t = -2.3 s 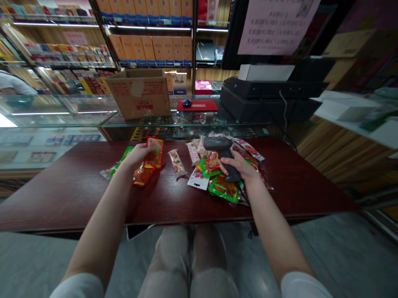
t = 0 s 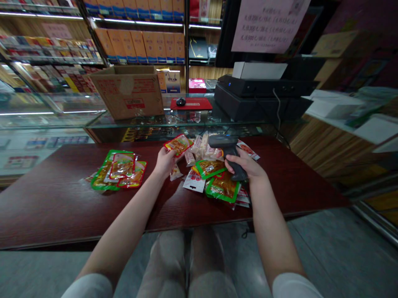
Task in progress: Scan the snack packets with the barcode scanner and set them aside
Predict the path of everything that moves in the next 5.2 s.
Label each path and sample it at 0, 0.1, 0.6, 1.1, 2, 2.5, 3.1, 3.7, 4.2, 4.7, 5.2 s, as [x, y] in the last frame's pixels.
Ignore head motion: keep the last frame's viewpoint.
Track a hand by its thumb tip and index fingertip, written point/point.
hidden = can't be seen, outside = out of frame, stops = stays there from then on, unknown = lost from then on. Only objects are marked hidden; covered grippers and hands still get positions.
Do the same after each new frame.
gray barcode scanner: [229, 148] [229, 149] [224, 151] [227, 150] [243, 147] [247, 144] [227, 149] [226, 150] [222, 153] [222, 153] [254, 132]
small red-orange snack packet: [178, 146] [179, 145] [181, 145] [164, 140] [129, 163] [129, 163] [129, 163] [129, 163] [129, 163] [129, 163] hidden
green-edged snack packet: [210, 168] [210, 168] [210, 168] [210, 168] [215, 166] [215, 158] [170, 126] [166, 132] [160, 142] [164, 142] [145, 161]
left hand: [180, 150]/[175, 145] [181, 152]/[174, 143] [183, 154]/[178, 140] [162, 151]/[162, 134] [201, 172]/[199, 160] [196, 160]/[194, 164] [177, 144]/[169, 139] [172, 140]/[174, 134] [160, 137]/[173, 134] [164, 137]/[177, 136] [146, 157]/[138, 154]
right hand: [225, 157]/[225, 154] [225, 157]/[224, 154] [223, 162]/[220, 158] [224, 159]/[219, 156] [239, 149]/[235, 148] [246, 148]/[237, 146] [225, 157]/[222, 153] [223, 158]/[219, 154] [221, 163]/[217, 159] [220, 162]/[217, 161] [250, 134]/[246, 135]

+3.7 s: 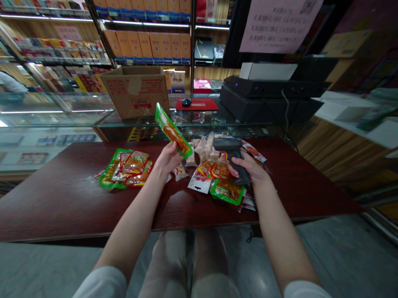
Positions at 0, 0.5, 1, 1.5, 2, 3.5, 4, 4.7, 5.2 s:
gray barcode scanner: [233, 151] [229, 154] [228, 154] [262, 134] [265, 157] [220, 149] [217, 151] [229, 154] [232, 152]
green-edged snack packet: [173, 132] [168, 141] [172, 142] [151, 160] [154, 161] [153, 167] stops
white packet with dark snack: hidden hidden hidden hidden hidden [171, 135] [168, 136] [145, 152] [138, 160]
left hand: [178, 139]/[180, 134] [166, 137]/[179, 134] [170, 137]/[182, 135] [151, 157]/[143, 154] [160, 165]/[154, 159] [176, 153]/[174, 140] [173, 150]/[172, 138] [156, 159]/[156, 149] [184, 161]/[182, 156]
right hand: [230, 159]/[225, 155] [228, 164]/[223, 160] [226, 163]/[224, 162] [257, 135]/[253, 136] [256, 148]/[255, 150] [217, 154]/[216, 153] [214, 158]/[215, 157] [222, 151]/[224, 152] [227, 150]/[227, 149]

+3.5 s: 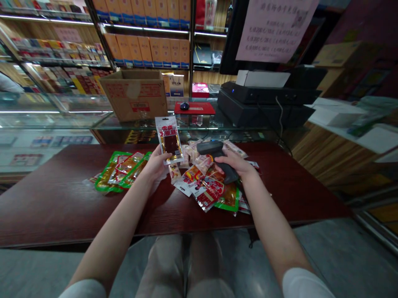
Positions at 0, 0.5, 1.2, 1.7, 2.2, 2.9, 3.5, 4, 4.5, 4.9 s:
gray barcode scanner: [217, 154] [214, 155] [226, 159] [229, 156] [228, 154] [233, 155] [234, 149] [226, 154] [220, 161] [218, 161]
white packet with dark snack: [169, 140] [165, 141] [143, 155] [139, 163] stops
red-topped clear snack packet: [211, 190] [211, 190] [211, 190] [211, 190] [211, 190] [214, 184] [182, 144] [181, 149] [165, 169] [161, 167]
wrapped nougat bar: [175, 171] [175, 171] [175, 171] [176, 167] [182, 159] stops
left hand: [173, 157]/[172, 144] [171, 154]/[170, 141] [154, 162]/[154, 152] [182, 164]/[180, 160] [186, 166]/[184, 158] [200, 190]/[208, 187] [178, 151]/[173, 152] [179, 155]/[173, 153] [161, 143]/[161, 156] [153, 144]/[156, 152]
right hand: [214, 159]/[213, 157] [210, 163]/[212, 161] [219, 156]/[220, 156] [223, 154]/[224, 154] [224, 154]/[224, 151] [229, 152]/[228, 152] [234, 155]/[228, 153] [223, 159]/[221, 157] [222, 169]/[216, 165] [219, 169]/[214, 166]

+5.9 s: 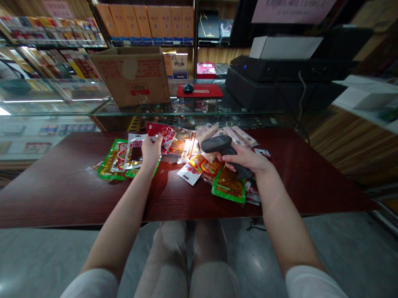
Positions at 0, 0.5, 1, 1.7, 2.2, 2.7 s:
gray barcode scanner: [223, 149] [231, 142] [232, 141] stops
red-topped clear snack packet: [172, 142] [148, 133] [147, 158] [136, 156] stops
left hand: [160, 135]/[160, 140] [135, 137]/[136, 131] [137, 174]/[143, 170] [199, 181]/[192, 168] [199, 180]/[193, 167] [192, 172]/[190, 175]
right hand: [219, 158]/[220, 154] [227, 149]/[225, 145] [228, 147]/[226, 144] [229, 146]/[228, 144] stops

